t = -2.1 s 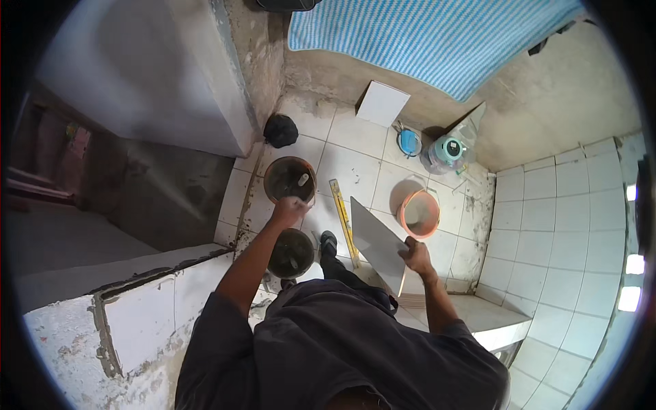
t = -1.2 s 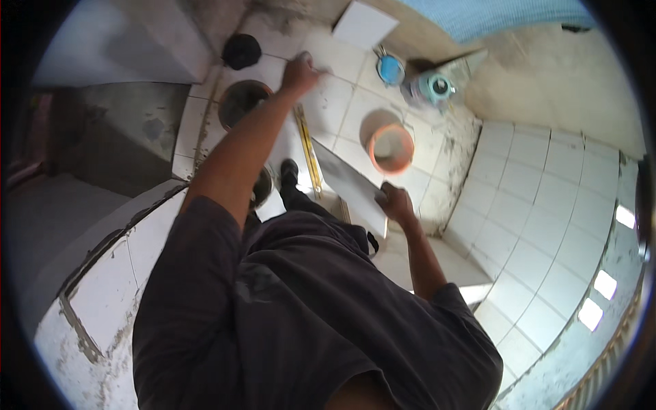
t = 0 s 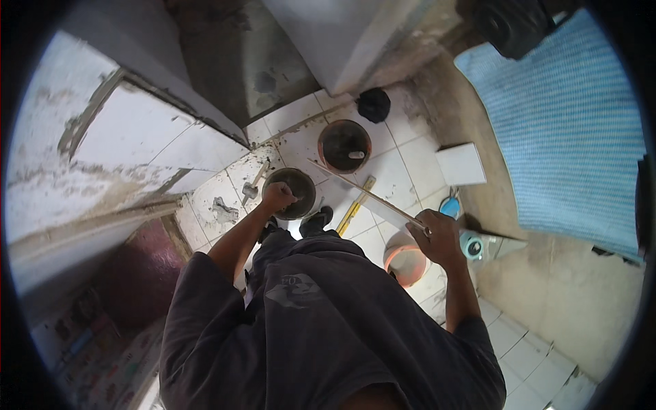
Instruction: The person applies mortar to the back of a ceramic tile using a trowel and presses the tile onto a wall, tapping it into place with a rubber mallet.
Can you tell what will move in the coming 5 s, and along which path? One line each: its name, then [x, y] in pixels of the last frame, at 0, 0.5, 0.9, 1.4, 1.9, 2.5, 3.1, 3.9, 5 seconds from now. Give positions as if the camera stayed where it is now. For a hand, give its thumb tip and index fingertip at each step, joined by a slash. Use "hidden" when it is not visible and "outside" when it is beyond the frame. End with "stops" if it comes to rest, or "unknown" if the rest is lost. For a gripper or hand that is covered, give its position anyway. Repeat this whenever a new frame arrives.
white ceramic tile with terracotta back: [371, 199] [257, 208] [208, 194] [194, 199] [184, 247] [191, 225] [128, 262] [143, 236] [139, 197]
left hand: [297, 194]/[289, 199] [243, 215]/[233, 198] [164, 218]/[176, 212] [139, 240]/[151, 237] [166, 243]/[164, 251] [165, 239]/[165, 241] [121, 266]/[120, 269] [100, 255]/[92, 250] [126, 211]/[127, 206]
right hand: [410, 227]/[419, 225] [301, 183]/[308, 171] [237, 115]/[245, 106] [223, 111]/[224, 105] [224, 179]/[207, 142] [239, 189]/[232, 160] [159, 233]/[144, 207] [150, 224]/[151, 219] [144, 181]/[137, 159]

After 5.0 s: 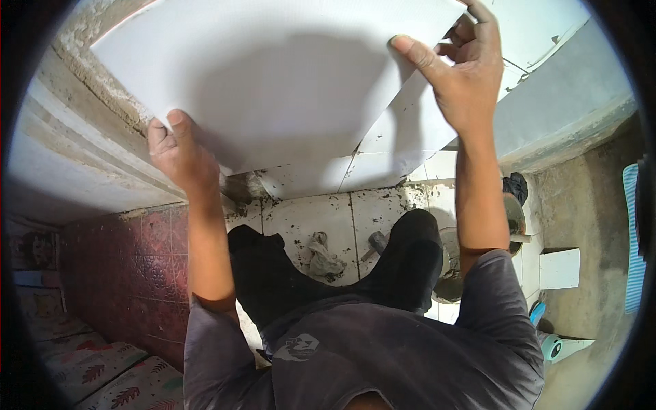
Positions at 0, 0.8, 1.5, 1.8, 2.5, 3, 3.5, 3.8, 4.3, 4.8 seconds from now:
white ceramic tile with terracotta back: [282, 87] [298, 97] [298, 98] [296, 95] [291, 95] [294, 95] [288, 96] [292, 93] stops
left hand: [174, 114]/[182, 113] [221, 106]/[228, 111] unknown
right hand: [396, 39]/outside [392, 49]/[411, 22] [389, 51]/[408, 24] [388, 51]/[408, 21] [390, 43]/[405, 22] [394, 37]/[405, 21] [392, 37]/[403, 17] [396, 35]/[404, 18] [407, 42]/[411, 18] [405, 41]/[410, 20]

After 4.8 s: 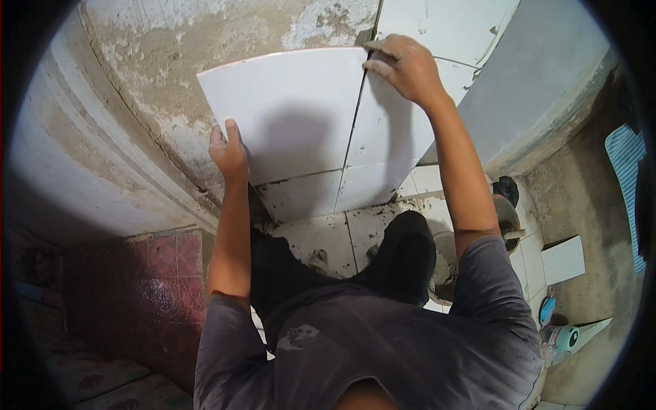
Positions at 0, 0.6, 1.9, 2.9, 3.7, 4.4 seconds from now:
white ceramic tile with terracotta back: [289, 113] [287, 114] [290, 115] [344, 179] [502, 225] [446, 213]
left hand: [228, 121]/[234, 119] [229, 118]/[235, 119] [232, 119]/[235, 118] [275, 160]/[271, 154] [499, 174]/[496, 177] [425, 212]/[432, 207]
right hand: [368, 63]/[370, 45] [366, 58]/[371, 42] [388, 50]/[375, 39] [414, 149]/[383, 159] [475, 249]/[464, 241] [459, 276]/[462, 279]

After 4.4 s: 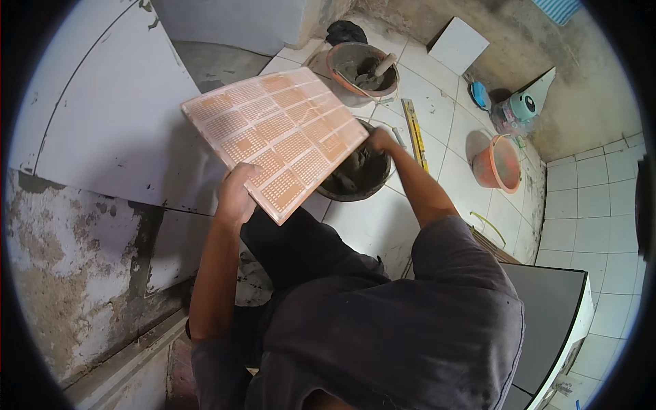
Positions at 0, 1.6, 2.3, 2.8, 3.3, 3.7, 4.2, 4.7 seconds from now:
white ceramic tile with terracotta back: [279, 138] [231, 143] [245, 175] [263, 208] [275, 215] stops
mortar trowel: [355, 164] [344, 158] [349, 161] [354, 163] [365, 159] [351, 166] [341, 164] [333, 163]
left hand: [254, 168]/[262, 146] [166, 215]/[164, 188] [206, 228]/[208, 208] [235, 262]/[238, 252] [254, 264]/[256, 248] [245, 270]/[245, 258] stops
right hand: [368, 147]/[374, 146] [359, 177]/[357, 172] [365, 169]/[367, 168] [369, 166]/[369, 165] [371, 166]/[372, 157] [362, 173]/[366, 169] [347, 176]/[351, 171] [344, 172]/[347, 164]

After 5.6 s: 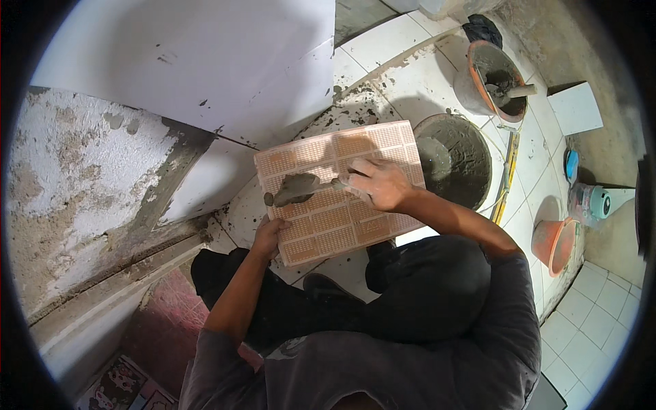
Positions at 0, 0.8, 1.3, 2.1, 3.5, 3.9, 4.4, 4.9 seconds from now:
mortar trowel: [313, 188] [374, 161] [445, 156] [428, 163] [449, 159] [342, 196] [332, 206] [372, 184]
left hand: [285, 222]/[287, 209] [285, 223]/[286, 207] [271, 223]/[273, 209] [270, 221]/[269, 206] [276, 223]/[275, 213] [279, 220]/[281, 206] [279, 220]/[282, 205] [265, 216]/[273, 207]
right hand: [351, 189]/[347, 180] [397, 186]/[394, 166] [452, 169]/[452, 171] [437, 184]/[432, 171] [467, 172]/[465, 155] [387, 192]/[374, 185] [382, 197]/[369, 195] [402, 201]/[397, 180]

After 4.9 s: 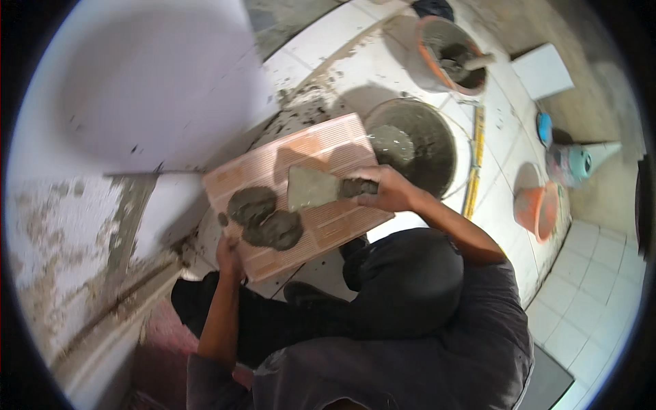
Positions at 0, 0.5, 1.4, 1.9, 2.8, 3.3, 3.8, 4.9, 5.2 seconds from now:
mortar trowel: [325, 189] [394, 141] [381, 145] [379, 145] [388, 162] [394, 159] [387, 153] [380, 154] [382, 146]
left hand: [230, 236]/[236, 225] [225, 237]/[229, 221] [223, 233]/[226, 218] [226, 232]/[230, 217] [219, 224]/[232, 223] [223, 230]/[230, 222] [226, 235]/[231, 218] stops
right hand: [360, 200]/[351, 179] [407, 159]/[406, 158] [392, 163]/[390, 157] [391, 162]/[388, 157] [403, 160]/[402, 162] [407, 153]/[408, 152] [399, 161]/[404, 161] [386, 160]/[393, 160] [394, 154]/[397, 155]

